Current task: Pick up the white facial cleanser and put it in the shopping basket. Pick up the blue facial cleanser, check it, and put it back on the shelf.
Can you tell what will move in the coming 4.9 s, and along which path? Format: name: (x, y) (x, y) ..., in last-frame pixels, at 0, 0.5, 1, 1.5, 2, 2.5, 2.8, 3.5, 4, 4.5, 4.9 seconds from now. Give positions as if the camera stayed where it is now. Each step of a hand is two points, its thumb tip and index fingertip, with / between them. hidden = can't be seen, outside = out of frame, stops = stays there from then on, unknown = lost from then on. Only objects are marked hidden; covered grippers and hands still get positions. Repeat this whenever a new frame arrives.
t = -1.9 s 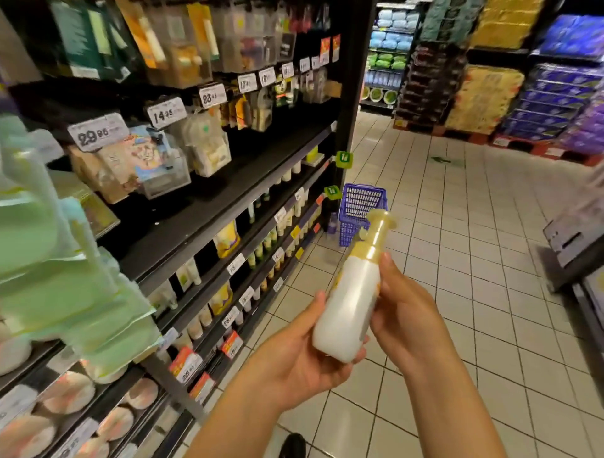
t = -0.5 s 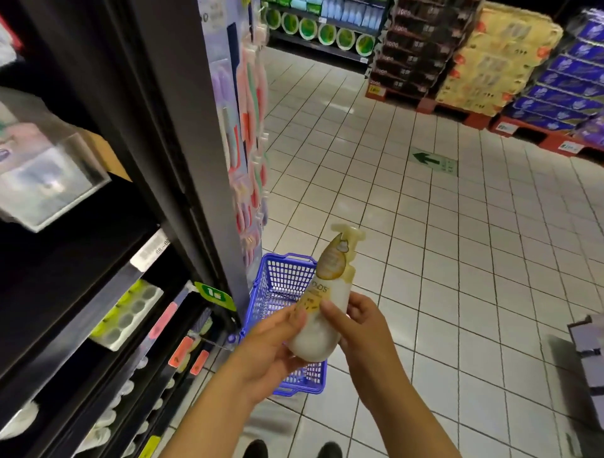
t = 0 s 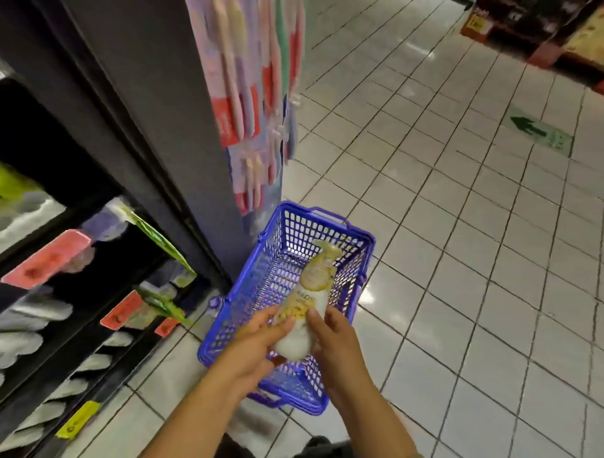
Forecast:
white pump bottle of facial cleanser: (307, 304) (288, 315) (281, 333) (279, 335) (279, 335) hidden hidden hidden hidden hidden hidden
left hand: (294, 324)/(293, 311) (284, 324)/(284, 322) (278, 344)/(276, 344) (273, 329)/(271, 330) outside unknown
right hand: (308, 313)/(305, 304) (288, 319)/(283, 323) (282, 337)/(279, 342) (290, 349)/(287, 352) (219, 439)/(210, 449) unknown

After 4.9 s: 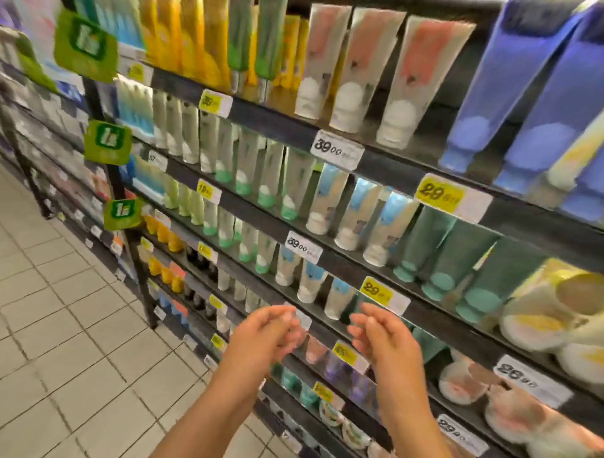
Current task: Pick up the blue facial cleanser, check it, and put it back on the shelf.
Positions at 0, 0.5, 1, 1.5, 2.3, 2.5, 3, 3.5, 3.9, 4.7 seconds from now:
blue facial cleanser tube: (593, 184) (593, 184) outside outside (425, 232) (408, 237) (380, 237) (392, 245) (386, 253) (353, 257)
left hand: (289, 312)/(297, 307) (490, 172)/(507, 168) outside (591, 210)/outside (358, 247)/(395, 270) (337, 255)/(372, 275) (317, 264)/(355, 273) (321, 275)/(353, 274) (317, 255)/(337, 276) (291, 256)/(318, 282)
right hand: (366, 319)/(356, 308) (599, 194)/outside outside outside (410, 220)/(417, 226) (386, 228)/(409, 240) (346, 225)/(357, 228) (385, 242)/(397, 228) (385, 248)/(400, 242) (372, 253)/(356, 236)

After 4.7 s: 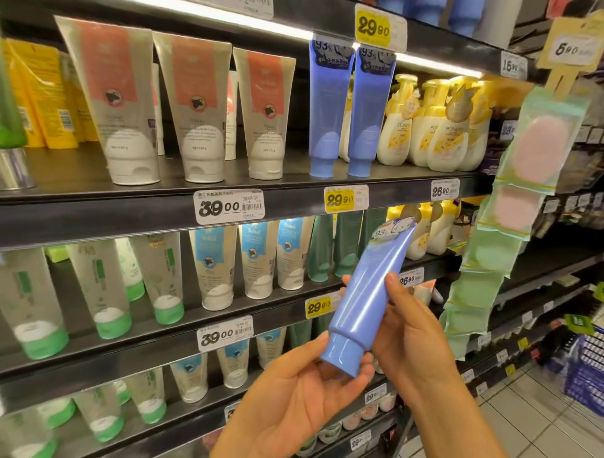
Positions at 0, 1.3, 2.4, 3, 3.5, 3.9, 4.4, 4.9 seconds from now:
blue facial cleanser tube: (369, 296) (355, 290) (407, 286) (429, 179) (427, 125) (397, 126) (398, 125) (392, 127)
left hand: (341, 349)/(368, 344) (344, 361)/(335, 325) (402, 358)/(385, 328) (412, 213)/(406, 197) (375, 156)/(360, 129) (371, 152)/(344, 134) (378, 151)/(349, 135) (380, 156)/(371, 146)
right hand: (384, 279)/(357, 276) (371, 292)/(358, 280) (406, 291)/(398, 270) (431, 194)/(409, 193) (432, 133)/(414, 127) (392, 142)/(392, 125) (396, 148)/(391, 130) (381, 149)/(393, 130)

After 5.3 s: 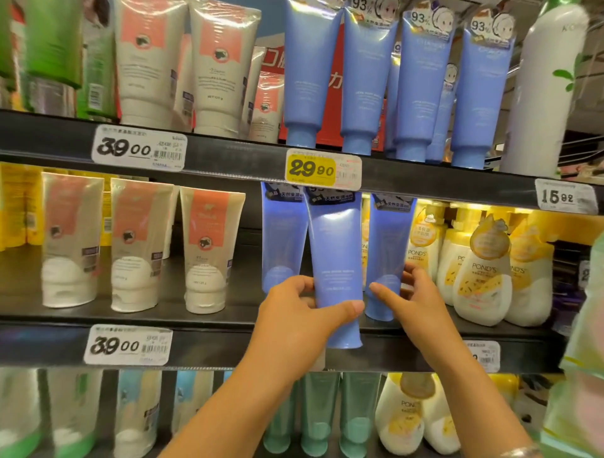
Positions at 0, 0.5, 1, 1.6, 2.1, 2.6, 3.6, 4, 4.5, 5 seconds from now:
blue facial cleanser tube: (337, 266) (338, 320) (323, 394) outside outside outside outside outside outside outside
left hand: (360, 307)/(336, 289) (355, 389)/(338, 352) outside/(316, 416) outside outside outside outside outside outside outside
right hand: (368, 281)/(387, 256) (377, 313)/(367, 302) (342, 388)/(327, 373) outside/(279, 454) outside outside outside outside outside outside

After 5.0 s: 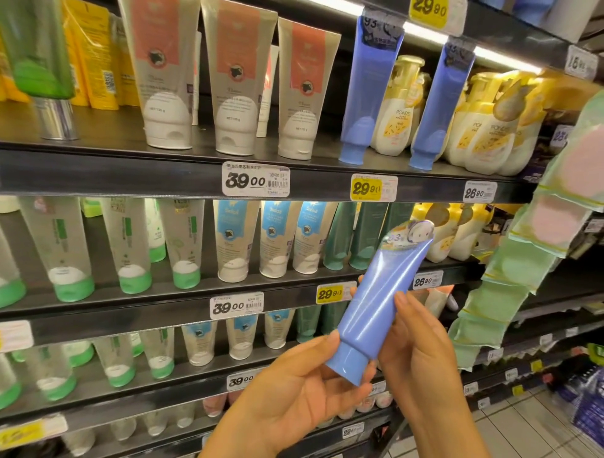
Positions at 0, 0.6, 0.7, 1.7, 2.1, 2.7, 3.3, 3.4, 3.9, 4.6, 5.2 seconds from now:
blue facial cleanser tube: (377, 301) (371, 310) (369, 310) (360, 299) (361, 307) (409, 221) (431, 126) (430, 118) (398, 117) (397, 115) (402, 113)
blue facial cleanser tube: (369, 87) (369, 87) (369, 87) (369, 87) (369, 87) (369, 87) (369, 87) (369, 87) (364, 105) (363, 104) (379, 103)
left hand: (349, 342)/(373, 345) (356, 363)/(345, 322) (356, 361)/(346, 317) (348, 351)/(355, 333) (364, 369)/(375, 341) (417, 291)/(395, 260) (377, 157)/(378, 138) (367, 144)/(374, 122) (370, 131)/(339, 98) (370, 134)/(345, 110) (387, 136)/(367, 118)
right hand: (393, 299)/(376, 283) (385, 297)/(370, 281) (388, 296)/(371, 281) (370, 286)/(355, 263) (372, 285)/(353, 279) (392, 246)/(395, 221) (428, 148)/(412, 133) (424, 138)/(413, 122) (386, 130)/(404, 99) (379, 139)/(402, 119) (385, 137)/(409, 121)

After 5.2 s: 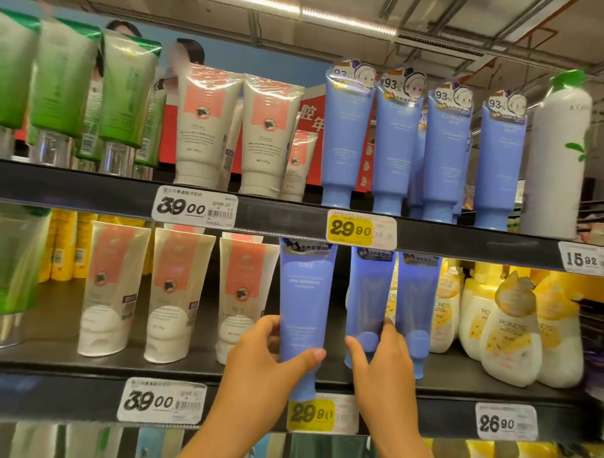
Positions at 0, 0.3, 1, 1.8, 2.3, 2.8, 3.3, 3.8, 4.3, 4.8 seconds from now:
blue facial cleanser tube: (304, 316) (299, 329) outside outside outside outside outside outside outside outside
left hand: (326, 349)/(304, 325) (322, 375)/(305, 347) outside outside outside outside outside outside outside outside
right hand: (349, 332)/(384, 311) (356, 336)/(369, 318) outside/(281, 446) outside outside outside outside outside outside outside

